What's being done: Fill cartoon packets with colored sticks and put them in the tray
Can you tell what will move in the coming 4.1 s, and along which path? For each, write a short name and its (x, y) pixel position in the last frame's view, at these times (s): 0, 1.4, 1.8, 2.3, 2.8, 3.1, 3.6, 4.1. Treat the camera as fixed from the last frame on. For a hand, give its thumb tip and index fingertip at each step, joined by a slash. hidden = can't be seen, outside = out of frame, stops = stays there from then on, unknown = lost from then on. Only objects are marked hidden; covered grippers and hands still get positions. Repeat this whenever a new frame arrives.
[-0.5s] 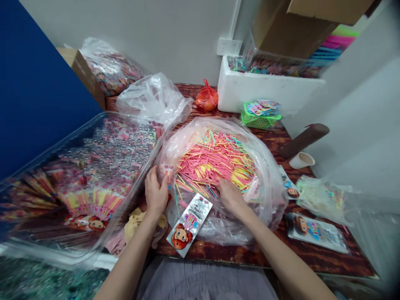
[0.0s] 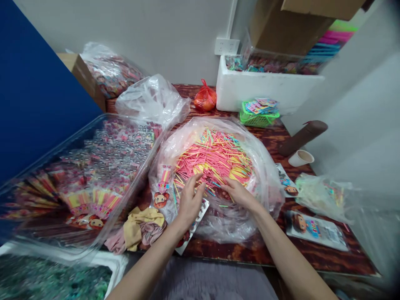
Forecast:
bunch of pink and yellow sticks: (219, 185) (221, 195) (221, 195) (221, 196) (221, 197) (221, 196) (222, 188) (223, 189)
left hand: (204, 183)/(205, 176) (196, 207)/(191, 202) (196, 207)/(190, 204) (188, 201)/(190, 206) (186, 201)/(189, 194) (186, 200)/(187, 196) (190, 205)/(193, 202) (189, 203)/(188, 207)
right hand: (220, 187)/(221, 190) (220, 195)/(214, 196) (218, 195)/(213, 196) (218, 195)/(213, 196) (218, 196)/(213, 196) (218, 196)/(213, 196) (219, 189)/(214, 185) (220, 189)/(215, 189)

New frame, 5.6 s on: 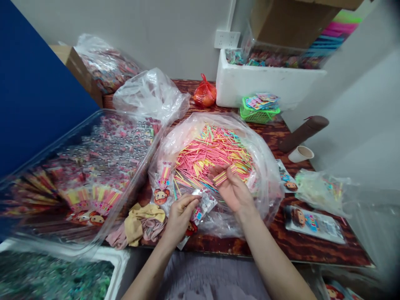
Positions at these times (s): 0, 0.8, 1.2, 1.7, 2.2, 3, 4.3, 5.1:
cartoon packet: (196, 214) (191, 212) (181, 214) (164, 181) (162, 179) (162, 186) stops
bunch of pink and yellow sticks: (221, 177) (195, 201) (186, 201) (166, 172) (164, 174) stops
bunch of pink sticks: hidden hidden hidden hidden hidden hidden (223, 190) (227, 172)
left hand: (197, 200)/(203, 200) (191, 200)/(193, 193) (181, 196)/(182, 191) (161, 176)/(156, 168) (165, 181)/(159, 169) (214, 172)/(211, 162) (208, 186)/(211, 180) (193, 202)/(191, 200)
right hand: (228, 167)/(221, 170) (197, 192)/(193, 194) (194, 190)/(188, 180) (224, 167)/(222, 166) (232, 166)/(229, 167) unknown

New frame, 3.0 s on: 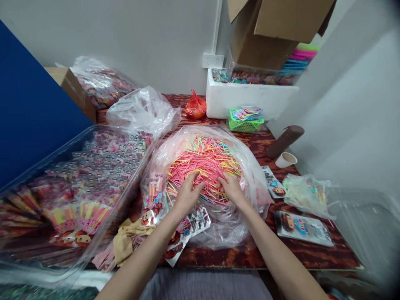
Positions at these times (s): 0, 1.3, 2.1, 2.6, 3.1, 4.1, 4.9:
cartoon packet: (183, 228) (183, 228) (185, 222) (178, 225) (170, 220) (179, 225) (178, 227)
bunch of pink sticks: hidden (213, 199) (217, 181) (212, 201) (210, 206) (211, 205) (215, 194)
left hand: (204, 182)/(201, 172) (198, 196)/(201, 190) (185, 214)/(183, 212) (177, 210)/(181, 206) (171, 204)/(169, 205) (177, 208)/(179, 208) (177, 210)/(181, 213)

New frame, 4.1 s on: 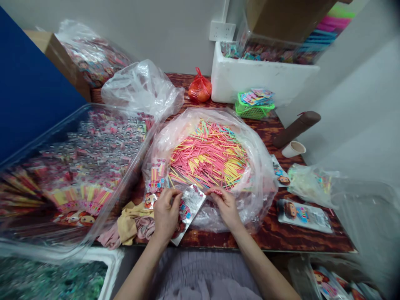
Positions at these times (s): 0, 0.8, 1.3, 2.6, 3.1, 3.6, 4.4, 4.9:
cartoon packet: (182, 209) (182, 212) (184, 211) (158, 178) (158, 179) (156, 180) (154, 185) (154, 185)
bunch of pink sticks: (216, 192) (221, 180) (204, 172) (160, 170) (159, 172) (157, 173) (156, 176) (156, 176)
bunch of pink sticks: hidden hidden hidden hidden hidden hidden (220, 184) (221, 193)
left hand: (180, 193)/(182, 194) (180, 196)/(184, 198) (185, 196)/(190, 199) (152, 174)/(154, 171) (152, 174)/(149, 169) (157, 182)/(153, 172) (220, 188)/(221, 174) (187, 200)/(186, 190)
right hand: (212, 193)/(207, 194) (219, 177)/(215, 177) (202, 168)/(203, 168) (218, 163)/(215, 164) (219, 163)/(217, 161) (223, 157)/(221, 161) (213, 190)/(207, 189) (218, 194)/(214, 197)

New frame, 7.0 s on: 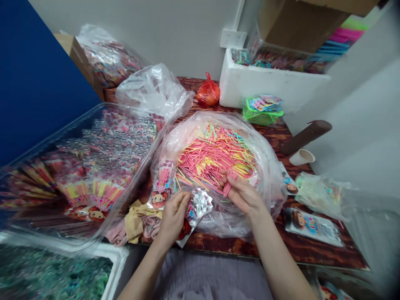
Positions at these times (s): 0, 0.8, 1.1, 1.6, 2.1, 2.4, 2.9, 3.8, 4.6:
cartoon packet: (189, 212) (194, 209) (190, 209) (180, 204) (165, 178) (165, 177) (164, 178) (160, 187) (160, 187)
bunch of pink sticks: (229, 183) (207, 182) (197, 192) (184, 192) (165, 171) (165, 171) (165, 172) (163, 177) (163, 177)
bunch of pink sticks: hidden hidden hidden hidden hidden hidden hidden (217, 202) (225, 200)
left hand: (189, 195)/(193, 200) (193, 195)/(199, 198) (189, 194)/(195, 193) (176, 189)/(179, 187) (162, 175)/(156, 167) (163, 177)/(158, 169) (163, 179)/(159, 172) (219, 178)/(222, 180) (195, 205)/(190, 192)
right hand: (230, 177)/(227, 175) (207, 175)/(201, 180) (206, 182)/(204, 170) (200, 186)/(193, 182) (227, 165)/(224, 165) (224, 168)/(223, 167) (231, 164)/(229, 165) (212, 200)/(211, 199) (222, 201)/(218, 202)

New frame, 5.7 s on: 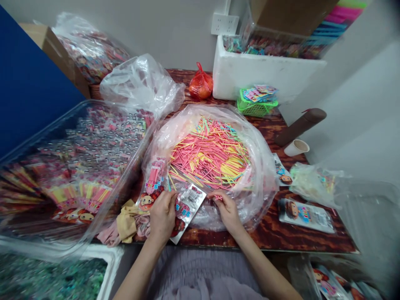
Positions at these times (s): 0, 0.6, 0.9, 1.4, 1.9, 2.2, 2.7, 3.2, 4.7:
cartoon packet: (176, 207) (172, 203) (183, 206) (187, 206) (187, 208) (188, 207) (175, 203) (167, 203) (146, 186)
bunch of pink sticks: (217, 197) (218, 197) (224, 180) (211, 171) (209, 175) (206, 179) (188, 184) hidden (149, 177)
left hand: (176, 196)/(179, 195) (169, 192)/(174, 188) (184, 192)/(190, 191) (189, 193)/(193, 195) (188, 195)/(192, 195) (187, 196)/(192, 196) (178, 189)/(182, 187) (171, 188)/(172, 181) unknown
right hand: (215, 197)/(209, 199) (214, 198)/(209, 198) (220, 179)/(219, 178) (209, 163)/(207, 165) (208, 170)/(208, 171) (202, 175)/(200, 177) (190, 176)/(187, 169) (168, 187)/(162, 187) (216, 147)/(213, 147)

